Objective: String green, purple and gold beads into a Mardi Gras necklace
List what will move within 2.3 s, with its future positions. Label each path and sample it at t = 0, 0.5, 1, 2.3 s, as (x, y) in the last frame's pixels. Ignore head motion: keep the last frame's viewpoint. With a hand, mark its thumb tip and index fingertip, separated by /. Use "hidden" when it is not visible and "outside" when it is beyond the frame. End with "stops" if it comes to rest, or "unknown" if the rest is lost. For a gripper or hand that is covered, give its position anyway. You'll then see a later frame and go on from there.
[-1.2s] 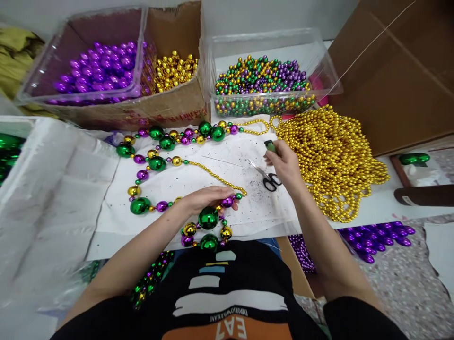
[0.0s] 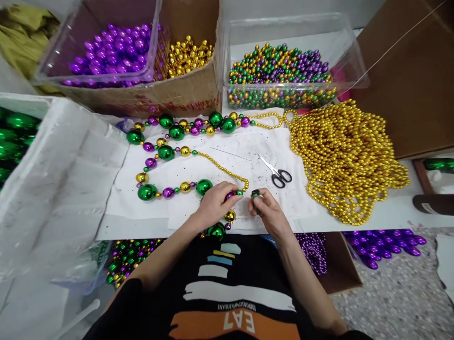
green lighter: (256, 197) (255, 207) (253, 205) (267, 155)
green, purple and gold bead necklace: (193, 186) (195, 186) (195, 187) (183, 193)
left hand: (241, 194)/(239, 194) (244, 196)/(243, 197) (244, 197)/(244, 199) (210, 173)/(217, 181)
right hand: (255, 196)/(254, 197) (257, 196)/(252, 202) (254, 194)/(253, 201) (250, 155)/(246, 146)

